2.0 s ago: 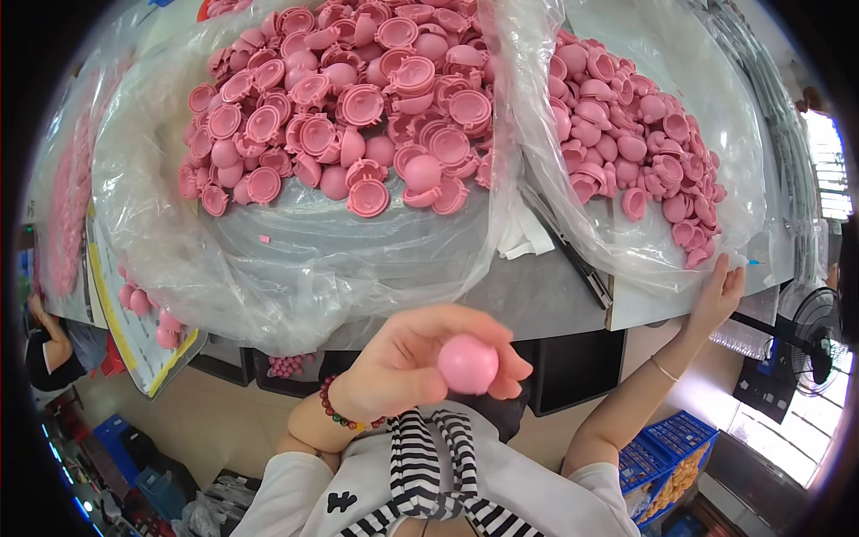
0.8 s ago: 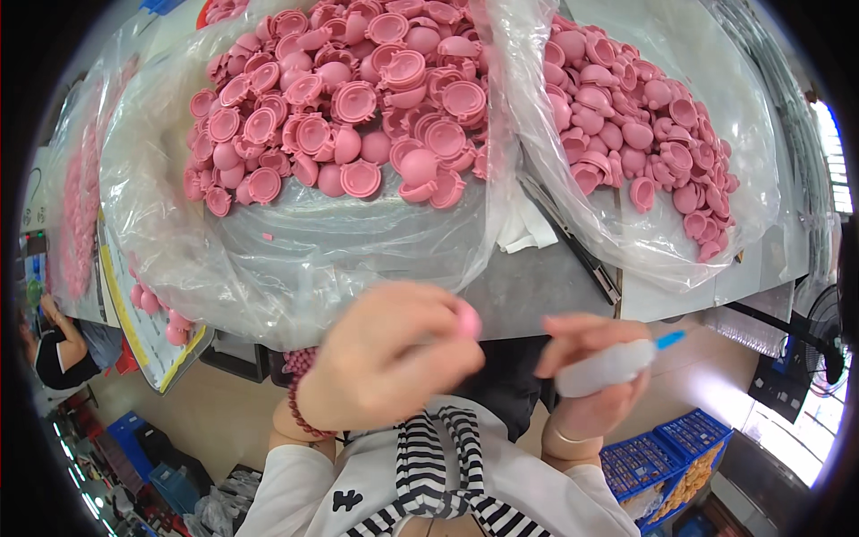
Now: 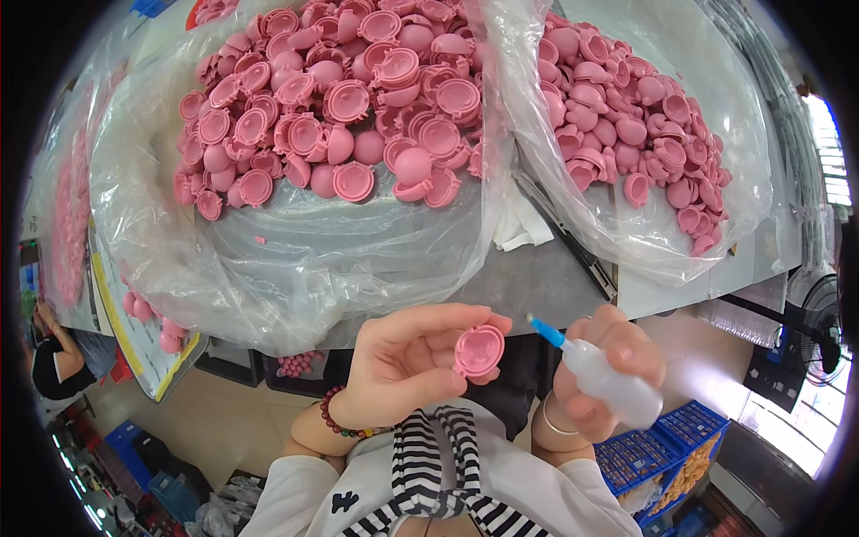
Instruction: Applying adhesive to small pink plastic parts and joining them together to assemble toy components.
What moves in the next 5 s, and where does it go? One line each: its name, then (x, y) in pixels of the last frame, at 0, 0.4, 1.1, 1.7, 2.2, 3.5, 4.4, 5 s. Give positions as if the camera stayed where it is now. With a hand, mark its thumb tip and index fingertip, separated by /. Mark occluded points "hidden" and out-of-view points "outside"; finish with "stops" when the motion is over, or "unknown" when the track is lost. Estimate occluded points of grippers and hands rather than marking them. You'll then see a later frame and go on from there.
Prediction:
glue bottle with blue nozzle: (611, 383) (565, 433) (576, 418) (746, 264) (735, 246) stops
pink plastic half shell: (479, 350) (475, 347) (470, 348) (463, 378) (501, 371) (482, 347) (439, 377) (420, 369)
pink plastic half shell: (636, 189) (636, 189) (636, 189) (636, 189) (632, 185) (501, 350) (452, 383) (420, 373)
left hand: (469, 392)/(476, 310) (458, 381)/(468, 313) (467, 379)/(467, 322) (424, 394)/(466, 330) (499, 406)/(502, 352) (480, 365)/(483, 320) (450, 426)/(480, 353) (408, 414)/(436, 346)
right hand: (550, 422)/(602, 351) (534, 508)/(545, 391) (557, 491)/(560, 362) (744, 260)/(758, 265) (639, 203)/(661, 180) (503, 349)/(512, 316) (510, 380)/(522, 377) (730, 245)/(741, 253)

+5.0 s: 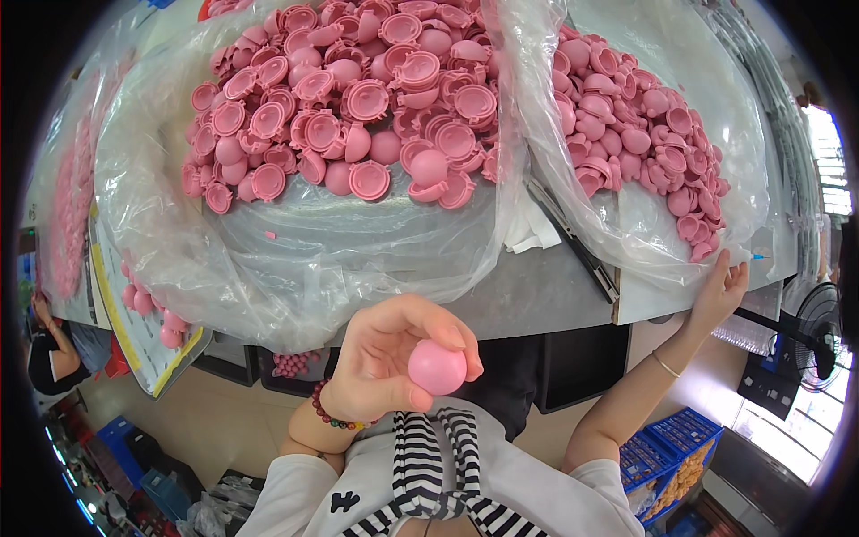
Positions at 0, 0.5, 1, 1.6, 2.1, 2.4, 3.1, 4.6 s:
glue bottle with blue nozzle: (734, 255) (695, 300) (542, 272) (574, 401) (584, 313) (577, 283) (627, 335) (607, 415)
crumpled white tissue: (530, 230) (530, 230) (521, 222) (498, 333) (517, 270) (526, 235) stops
pink plastic half shell: (438, 367) (469, 390) (470, 400) (467, 371) (464, 346) (149, 316) hidden hidden
pink plastic half shell: (440, 369) (471, 395) (475, 404) (470, 376) (465, 350) (156, 318) hidden hidden
pink plastic half shell: (267, 183) (267, 183) (267, 183) (267, 183) (267, 183) (267, 183) (293, 197) (490, 346)
left hand: (425, 411)/(452, 343) (476, 435)/(481, 372) (490, 427)/(489, 382) (485, 348)/(485, 320) (486, 364)/(457, 320) (147, 312)/(137, 298) (288, 221)/(285, 203) (473, 382)/(480, 322)
right hand: (727, 253)/(738, 261) (710, 307)/(704, 271) (516, 288)/(530, 253) (574, 444)/(544, 374) (594, 323)/(583, 270) (587, 289)/(580, 246) (662, 352)/(613, 311) (577, 490)/(579, 379)

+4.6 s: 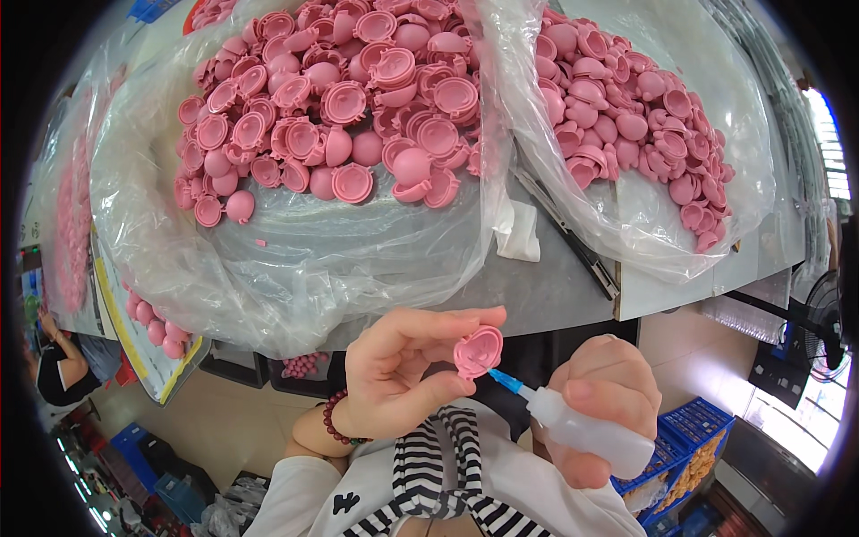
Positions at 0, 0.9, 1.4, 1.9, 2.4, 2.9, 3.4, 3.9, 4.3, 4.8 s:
glue bottle with blue nozzle: (591, 432) (676, 378) (740, 255) (733, 257) stops
crumpled white tissue: (518, 231) (518, 231) (518, 231) (518, 231) (518, 231) (518, 231) (518, 231) (518, 231) (518, 231) (568, 336)
pink plastic half shell: (478, 350) (465, 345) (444, 381) (412, 416) (415, 364) (482, 354) (490, 369) (489, 356) (485, 357) (485, 390)
pink plastic half shell: hidden hidden hidden hidden (569, 314) (543, 365) (512, 367) (503, 360) (495, 361) (494, 394)
left hand: (464, 386)/(468, 325) (469, 364)/(466, 328) (414, 406)/(454, 351) (387, 417)/(427, 388) (355, 372)/(426, 315) (478, 388)/(481, 324) (490, 391)/(498, 331) (499, 398)/(498, 320) (499, 384)/(491, 328) (491, 389)/(492, 352)
right hand: (564, 503)/(570, 386) (672, 426)/(701, 338) (731, 254)/(750, 257) (616, 203)/(615, 166) (567, 330)/(582, 295) (521, 369)/(543, 339) (506, 365)/(515, 347) (504, 371)/(519, 368) (560, 325)/(562, 321) (560, 339)/(573, 329)

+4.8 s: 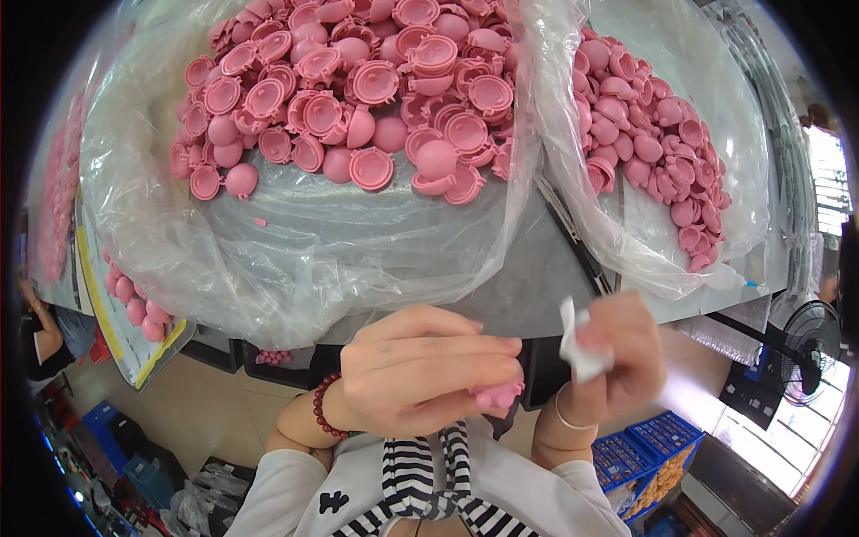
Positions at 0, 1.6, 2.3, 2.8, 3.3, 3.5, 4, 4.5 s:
glue bottle with blue nozzle: (723, 278) (723, 278) (723, 278) (723, 278) (741, 311) (676, 369) (613, 453) (693, 350)
crumpled white tissue: (580, 344) (591, 307) (518, 240) stops
pink plastic half shell: (497, 393) (464, 357) (114, 278) hidden hidden hidden hidden hidden
pink plastic half shell: (502, 397) (468, 360) (117, 281) hidden hidden hidden hidden hidden
pink plastic half shell: (240, 180) (240, 180) (240, 180) (247, 198) (328, 339) (487, 358) (503, 367) (501, 366)
left hand: (497, 392)/(505, 355) (432, 391)/(491, 332) (125, 280)/(106, 259) (240, 212)/(249, 175) (280, 357)/(321, 298) (470, 395)/(493, 300) (478, 394)/(503, 332) (479, 397)/(501, 335)
right hand: (568, 346)/(585, 337) (591, 341)/(617, 335) (539, 294)/(546, 260) (722, 310)/(735, 311) (739, 299)/(742, 289) (676, 405)/(674, 334) (577, 517)/(590, 402) unknown

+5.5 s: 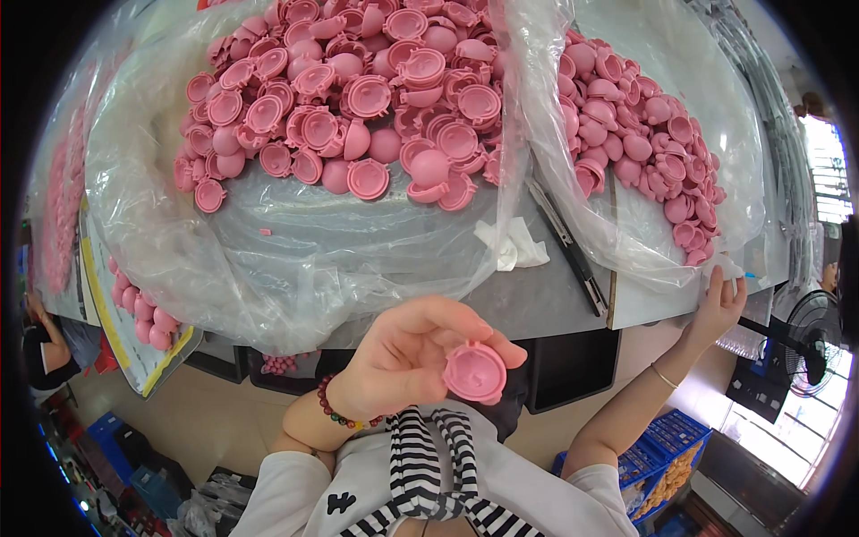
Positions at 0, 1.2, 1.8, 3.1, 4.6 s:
pink plastic half shell: (474, 373) (471, 350) (475, 345) (537, 390) (197, 434)
pink plastic half shell: hidden (518, 305) (520, 289) (542, 396) (203, 438)
left hand: (452, 394)/(464, 325) (464, 391)/(462, 317) (466, 386)/(465, 306) (519, 425)/(539, 332) (189, 461)/(173, 395)
right hand: (720, 268)/(736, 271) (537, 325)/(526, 309) (529, 312)/(535, 284) (504, 415)/(526, 376) (563, 251)/(577, 252)

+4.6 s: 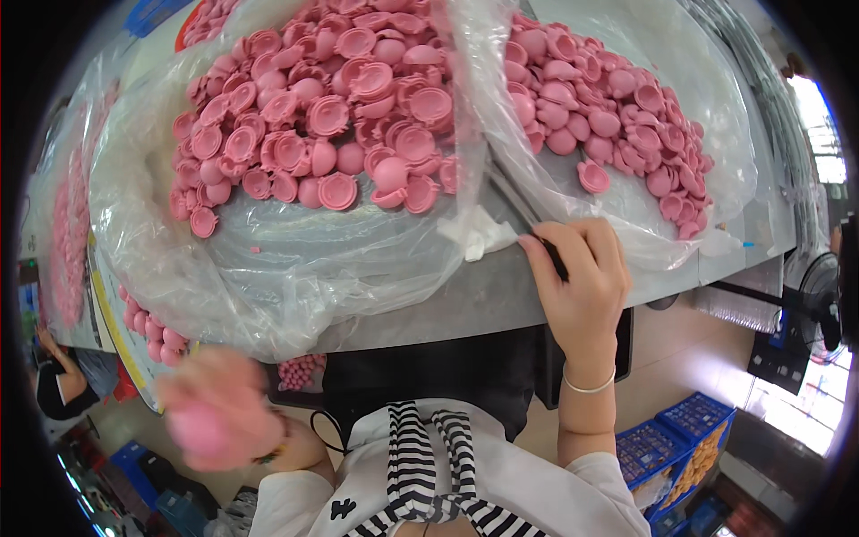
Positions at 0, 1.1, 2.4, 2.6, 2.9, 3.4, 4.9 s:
glue bottle with blue nozzle: (721, 242) (727, 287) (588, 397) (578, 391) (583, 383) (678, 328) (712, 220)
pink plastic half shell: (337, 191) (333, 243) (481, 347) (482, 347) (476, 348) (471, 333) (466, 345)
left hand: (192, 455)/(177, 395) (342, 265)/(330, 245) (467, 380)/(472, 319) (468, 382)/(474, 320) (467, 382)/(473, 322) (461, 372)/(458, 297) (459, 366)/(463, 318)
right hand: (539, 240)/(552, 239) (729, 280)/(730, 247) (574, 482)/(563, 363) (572, 482)/(562, 358) (583, 476)/(571, 345) (684, 349)/(710, 304) (488, 344)/(492, 317)

